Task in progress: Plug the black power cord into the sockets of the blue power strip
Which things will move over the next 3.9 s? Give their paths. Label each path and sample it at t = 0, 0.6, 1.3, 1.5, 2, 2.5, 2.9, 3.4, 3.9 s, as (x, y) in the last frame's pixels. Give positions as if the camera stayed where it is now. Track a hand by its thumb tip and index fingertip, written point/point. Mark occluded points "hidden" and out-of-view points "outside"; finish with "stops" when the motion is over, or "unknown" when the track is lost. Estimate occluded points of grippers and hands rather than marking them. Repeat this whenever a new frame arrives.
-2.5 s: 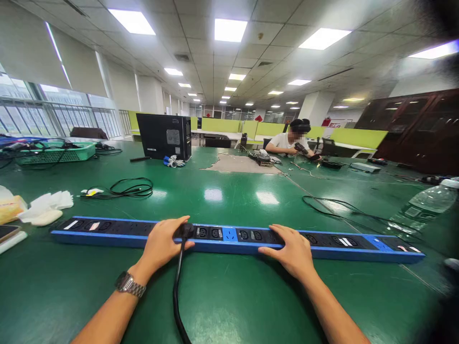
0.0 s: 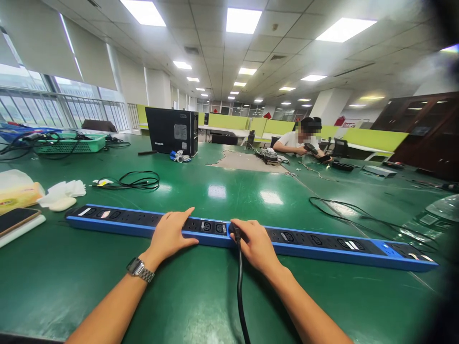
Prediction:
black power cord with plug: (240, 272) (239, 273) (240, 274) (237, 275) (184, 272) (179, 273) (180, 269) (244, 274) (238, 270)
left hand: (197, 238)/(195, 209) (197, 237)/(196, 211) (237, 232)/(243, 224) (233, 232)/(242, 225) (198, 213)/(197, 203) (196, 228)/(199, 217) (187, 232)/(190, 204) (198, 236)/(191, 205) (237, 239)/(243, 225)
right hand: (233, 234)/(230, 222) (235, 242)/(242, 218) (239, 239)/(248, 224) (239, 241)/(249, 224) (237, 241)/(249, 223) (236, 242)/(247, 222) (186, 229)/(187, 214) (237, 225)/(235, 222) (238, 240)/(239, 218)

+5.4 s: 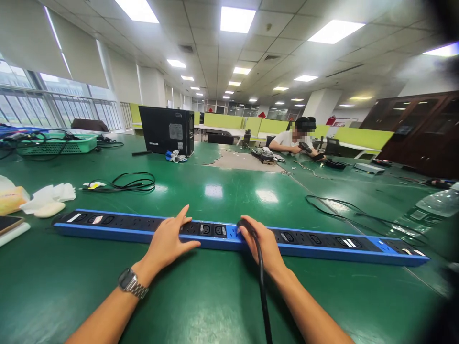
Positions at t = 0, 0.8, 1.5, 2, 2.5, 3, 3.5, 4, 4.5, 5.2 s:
black power cord with plug: (261, 269) (243, 271) (269, 274) (291, 275) (292, 272) (247, 271) (243, 274) (178, 269) (182, 270) (241, 271)
left hand: (197, 242)/(189, 206) (200, 238)/(197, 214) (261, 235)/(267, 222) (278, 236)/(276, 228) (219, 246)/(213, 221) (221, 246)/(214, 222) (231, 240)/(235, 219) (190, 220)/(187, 210) (194, 237)/(194, 211) (190, 241)/(191, 206)
right hand: (240, 228)/(238, 218) (232, 236)/(226, 224) (285, 225)/(279, 223) (285, 232)/(276, 223) (272, 236)/(270, 227) (232, 228)/(235, 223) (233, 248)/(239, 223) (236, 249)/(240, 225) (227, 243)/(231, 224) (236, 225)/(237, 214)

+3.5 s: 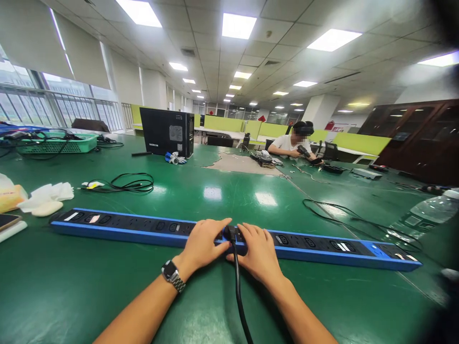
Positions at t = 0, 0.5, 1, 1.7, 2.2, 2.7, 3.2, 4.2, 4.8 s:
black power cord with plug: (237, 275) (174, 270) (178, 271) (236, 273) (233, 275) (232, 278) (175, 278) (239, 274) (233, 278)
left hand: (227, 241)/(231, 221) (186, 221)/(184, 211) (190, 239)/(191, 213) (187, 242)/(188, 208) (204, 239)/(205, 217) (231, 234)/(242, 226) (186, 228)/(189, 218) (187, 240)/(189, 213) (235, 239)/(242, 229)
right hand: (229, 250)/(235, 225) (232, 251)/(237, 227) (223, 245)/(228, 225) (232, 227)/(233, 216) (228, 236)/(226, 224) (234, 246)/(233, 221) (230, 246)/(230, 226) (233, 230)/(234, 221) (229, 245)/(236, 222)

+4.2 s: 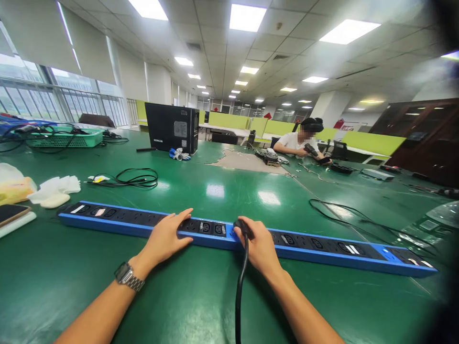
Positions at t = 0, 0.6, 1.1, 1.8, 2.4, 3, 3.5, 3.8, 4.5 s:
black power cord with plug: (242, 272) (237, 276) (164, 272) (175, 275) (255, 276) (240, 280) (189, 273) (179, 278) (231, 276)
left hand: (191, 236)/(194, 209) (240, 238)/(247, 228) (190, 223)/(186, 212) (188, 231)/(193, 209) (194, 238)/(192, 206) (237, 240)/(243, 228) (189, 212)/(192, 201) (187, 226)/(194, 219) (189, 236)/(193, 208)
right hand: (238, 228)/(238, 218) (233, 243)/(241, 220) (230, 248)/(240, 222) (188, 235)/(191, 215) (239, 230)/(238, 221) (241, 238)/(241, 216) (237, 243)/(236, 225) (232, 238)/(232, 223) (228, 223)/(230, 212)

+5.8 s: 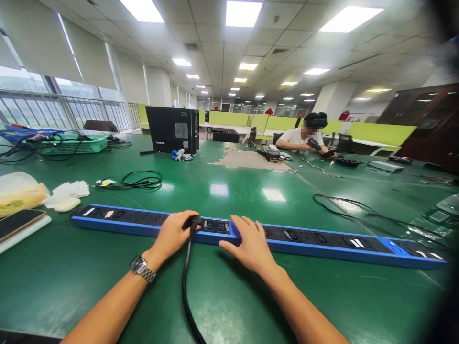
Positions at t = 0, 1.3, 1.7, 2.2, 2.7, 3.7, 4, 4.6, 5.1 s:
black power cord with plug: (185, 271) (245, 269) (242, 269) (174, 262) (190, 259) (241, 265) (240, 261) (190, 264) (186, 256)
left hand: (199, 226)/(198, 217) (227, 229)/(231, 210) (237, 238)/(246, 223) (188, 217)/(186, 209) (192, 235)/(192, 207) (234, 242)/(244, 217) (235, 220)/(246, 213) (196, 223)/(203, 215) (196, 237)/(195, 203)
right hand: (223, 241)/(231, 217) (237, 229)/(234, 219) (238, 238)/(238, 210) (224, 235)/(227, 216) (199, 224)/(190, 211) (243, 235)/(232, 219) (240, 244)/(240, 221) (240, 240)/(240, 222) (192, 220)/(192, 217)

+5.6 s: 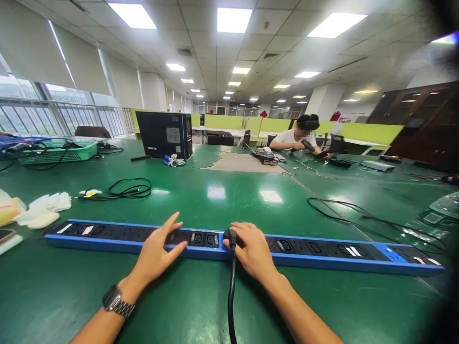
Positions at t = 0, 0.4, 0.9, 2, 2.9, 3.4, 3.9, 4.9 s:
black power cord with plug: (232, 277) (232, 280) (157, 286) (233, 285) (158, 293) (170, 293) (172, 288) (221, 286)
left hand: (184, 241)/(178, 214) (224, 254)/(233, 233) (177, 232)/(175, 222) (185, 250)/(183, 220) (173, 237)/(176, 227) (177, 243)/(188, 232) (184, 255)/(181, 219) (184, 248)/(183, 225)
right hand: (225, 242)/(227, 236) (223, 254)/(225, 230) (222, 255)/(228, 232) (224, 246)/(224, 235) (224, 257)/(229, 232) (196, 250)/(199, 228) (184, 243)/(178, 232) (231, 243)/(226, 231)

